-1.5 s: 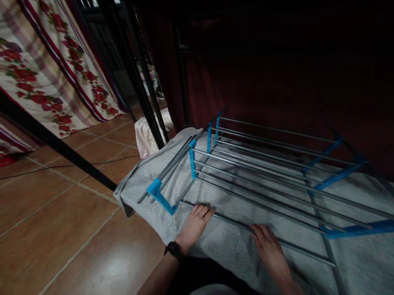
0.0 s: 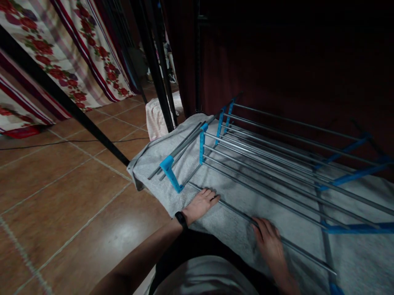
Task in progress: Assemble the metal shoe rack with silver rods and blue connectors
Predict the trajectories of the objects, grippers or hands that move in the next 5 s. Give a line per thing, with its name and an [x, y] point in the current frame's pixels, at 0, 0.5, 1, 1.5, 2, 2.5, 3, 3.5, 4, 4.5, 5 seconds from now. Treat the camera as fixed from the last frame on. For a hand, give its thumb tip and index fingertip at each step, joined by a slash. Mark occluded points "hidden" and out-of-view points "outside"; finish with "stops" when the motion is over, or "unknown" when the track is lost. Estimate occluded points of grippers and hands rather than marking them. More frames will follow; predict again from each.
silver metal rod: [247, 217] [246, 216] [243, 213] [240, 207] [237, 205] [239, 213] [219, 175] [251, 126] [330, 195] [270, 212] [255, 213]
left hand: [212, 201]/[220, 197] [212, 201]/[220, 198] [208, 199]/[217, 197] [208, 194]/[217, 193] [216, 195]/[227, 195] [215, 197]/[228, 191] [217, 203]/[225, 193] [235, 232]/[244, 217] [227, 221]/[235, 217] [193, 199]/[201, 193] [193, 196]/[201, 191]
right hand: [255, 230]/[251, 222] [271, 241]/[269, 230] [285, 246]/[286, 235] [297, 246]/[298, 237] [284, 244]/[279, 236] [282, 254]/[276, 245] [279, 241]/[277, 240] [248, 223]/[246, 224] [257, 214]/[254, 214] [284, 214]/[280, 210] [297, 229]/[297, 228]

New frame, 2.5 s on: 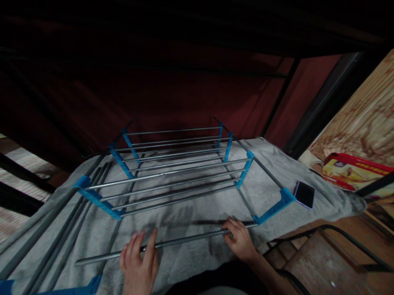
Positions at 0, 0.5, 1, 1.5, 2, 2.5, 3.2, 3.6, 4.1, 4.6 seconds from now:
silver metal rod: [183, 239] [141, 222] [149, 154] [221, 173] [202, 213] [196, 224] [192, 242] [194, 246] [193, 249] [193, 251]
left hand: [151, 250]/[156, 233] [154, 255]/[155, 237] [192, 259]/[191, 236] [178, 259]/[184, 245] [127, 279]/[136, 259] [123, 277]/[135, 257] [129, 285]/[143, 260] [129, 290]/[142, 263] outside/[143, 264] outside/[144, 263]
right hand: [229, 234]/[223, 233] [219, 230]/[217, 231] [189, 244]/[188, 246] [186, 232]/[186, 232] [203, 211]/[201, 210] [222, 209]/[222, 208] unknown

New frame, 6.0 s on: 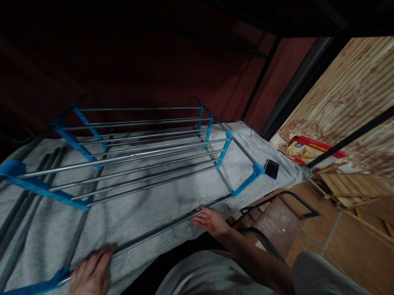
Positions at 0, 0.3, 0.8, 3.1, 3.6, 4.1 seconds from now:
silver metal rod: [175, 222] [175, 222] [172, 224] [167, 234] stops
left hand: [102, 270]/[115, 249] [105, 267]/[117, 248] [107, 264]/[118, 247] [101, 277]/[118, 250] [96, 280]/[111, 255] [92, 282]/[110, 258]
right hand: [201, 207]/[198, 211] [202, 208]/[197, 214] [215, 215]/[213, 215] unknown

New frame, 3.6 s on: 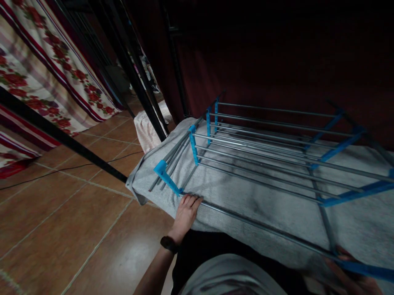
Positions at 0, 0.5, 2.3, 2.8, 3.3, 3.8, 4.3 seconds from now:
left hand: [194, 206]/[203, 199] [193, 206]/[202, 201] [199, 205]/[205, 197] [172, 198]/[166, 190] [180, 197]/[180, 189] stops

